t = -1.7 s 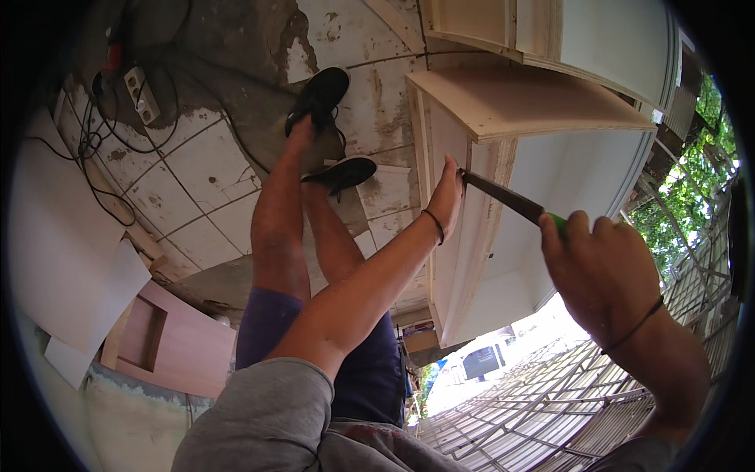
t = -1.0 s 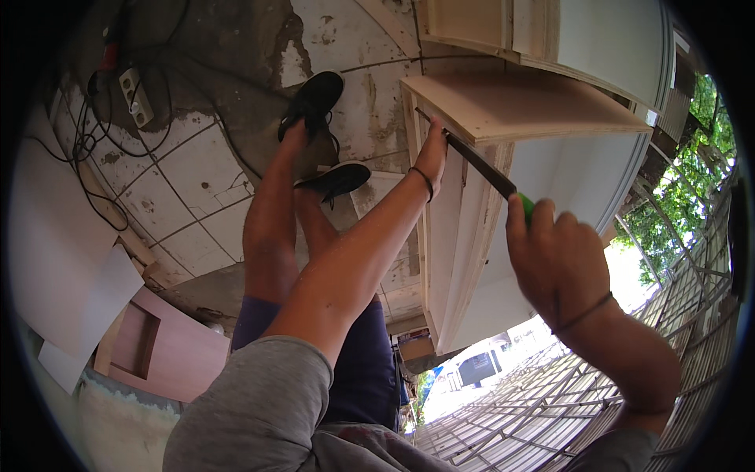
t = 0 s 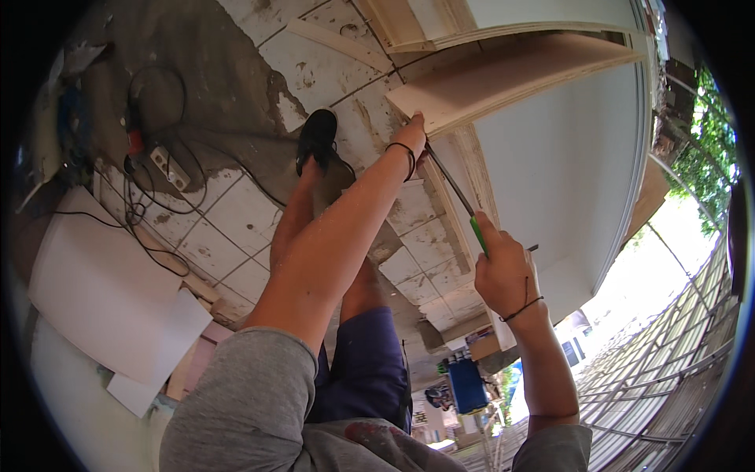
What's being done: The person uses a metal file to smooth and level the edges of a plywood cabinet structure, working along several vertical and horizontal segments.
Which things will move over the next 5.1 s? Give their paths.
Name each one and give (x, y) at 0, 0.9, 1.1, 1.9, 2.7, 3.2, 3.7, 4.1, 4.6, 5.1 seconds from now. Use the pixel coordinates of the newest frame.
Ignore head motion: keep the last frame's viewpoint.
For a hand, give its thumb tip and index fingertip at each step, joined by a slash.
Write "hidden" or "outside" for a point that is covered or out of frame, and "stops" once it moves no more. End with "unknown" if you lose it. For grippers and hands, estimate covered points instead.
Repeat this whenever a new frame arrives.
metal file with green handle: (461, 198) (440, 196) (451, 200) (445, 197) (485, 251) (488, 255) (479, 269) (481, 274) (487, 215) (486, 211)
left hand: (419, 111)/(427, 134) (412, 114)/(407, 138) (408, 97)/(418, 132) (382, 114)/(405, 120) (424, 186)/(434, 177) (446, 199)/(447, 192) (454, 204)/(444, 189) (450, 210)/(447, 200) (432, 148)/(445, 146) (438, 142)/(444, 144)
right hand: (485, 257)/(481, 210) (473, 253)/(468, 207) (483, 255)/(477, 214) (470, 249)/(465, 220) (510, 311)/(505, 285) (506, 309)/(504, 285) (499, 314)/(497, 291) (504, 326)/(502, 302) (514, 281)/(507, 250) (505, 271)/(499, 236)

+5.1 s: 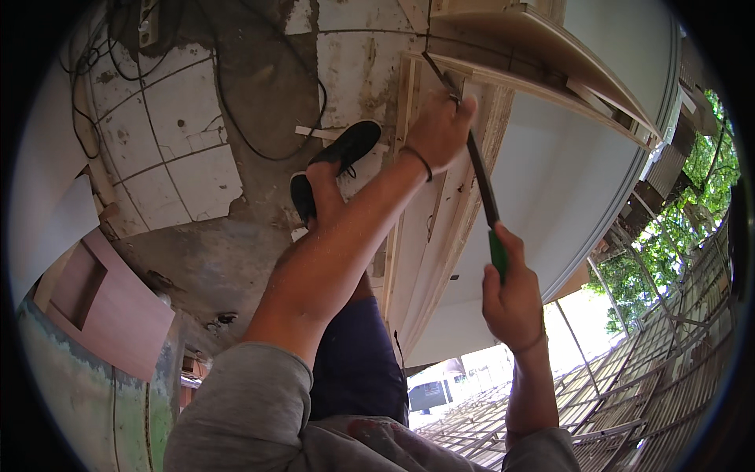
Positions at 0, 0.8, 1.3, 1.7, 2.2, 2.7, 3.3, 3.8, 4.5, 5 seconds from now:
metal file with green handle: (485, 189) (454, 225) (425, 272) (442, 270) (435, 275) (435, 275) (430, 292) (424, 303) (411, 297) (412, 315)
left hand: (463, 96)/(455, 110) (442, 154)/(436, 159) (425, 187)/(420, 170) (428, 196)/(438, 188) (412, 197)/(416, 182) (421, 199)/(426, 190) (415, 226)/(415, 212) (414, 243)/(414, 233) (404, 243)/(405, 240) (407, 273)/(399, 261)
right hand: (490, 262)/(496, 219) (458, 298)/(465, 262) (434, 332)/(438, 304) (442, 331)/(448, 308) (438, 332)/(443, 309) (439, 330)/(445, 307) (431, 342)/(437, 321) (422, 351)/(430, 330) (414, 338)/(417, 321) (413, 358)/(417, 341)

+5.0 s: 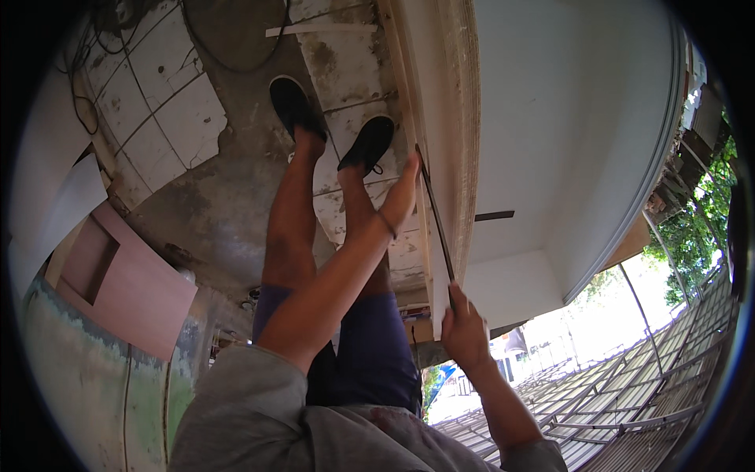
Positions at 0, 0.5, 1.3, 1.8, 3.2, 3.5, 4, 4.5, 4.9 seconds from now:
metal file with green handle: (440, 231) (445, 222) (442, 220) (427, 219) (441, 289) (434, 266) (433, 274) (432, 286) (431, 283)
left hand: (418, 154)/(410, 149) (407, 132)/(419, 138) (419, 134)/(422, 145) (408, 138)/(420, 148) (422, 223)/(428, 218) (420, 203)/(424, 201) (424, 226)/(428, 216) (424, 239)/(431, 232) (421, 236)/(424, 231)
right hand: (448, 309)/(454, 280) (456, 311)/(460, 275) (453, 297)/(460, 266) (438, 275)/(444, 248) (446, 337)/(452, 317) (437, 312)/(443, 294) (436, 320)/(440, 304) (432, 327)/(436, 312) (433, 320)/(437, 306)

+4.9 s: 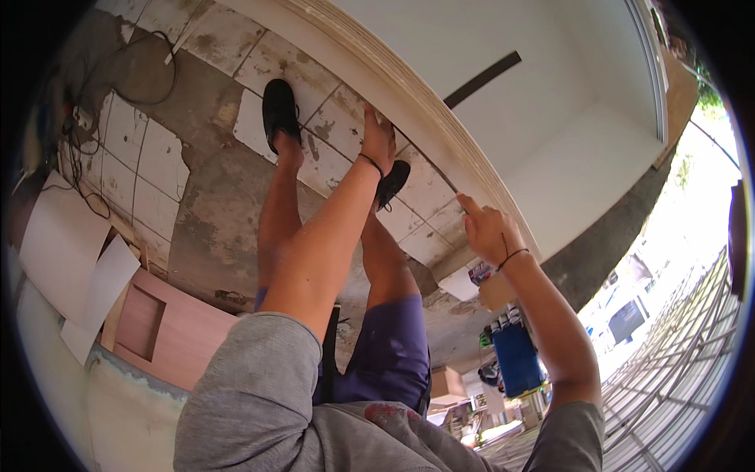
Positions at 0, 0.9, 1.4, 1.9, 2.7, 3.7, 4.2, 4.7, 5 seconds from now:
metal file with green handle: (434, 168) (458, 189) (476, 206) (480, 215) (516, 267) (512, 264) (515, 275) (519, 284) (520, 281)
left hand: (365, 107)/(395, 117) (399, 132)/(425, 137) (432, 143)/(446, 145) (439, 171)/(443, 159) (477, 223)/(477, 208) (472, 218)/(488, 215) (478, 219)/(500, 223) (484, 227)/(506, 230) (486, 224)/(506, 226)
right hand: (469, 223)/(463, 198) (489, 241)/(485, 220) (504, 252)/(501, 234) (508, 258)/(505, 243) (538, 304)/(535, 289) (530, 297)/(530, 283) (524, 311)/(524, 294) (528, 324)/(529, 301) (530, 316)/(530, 294)

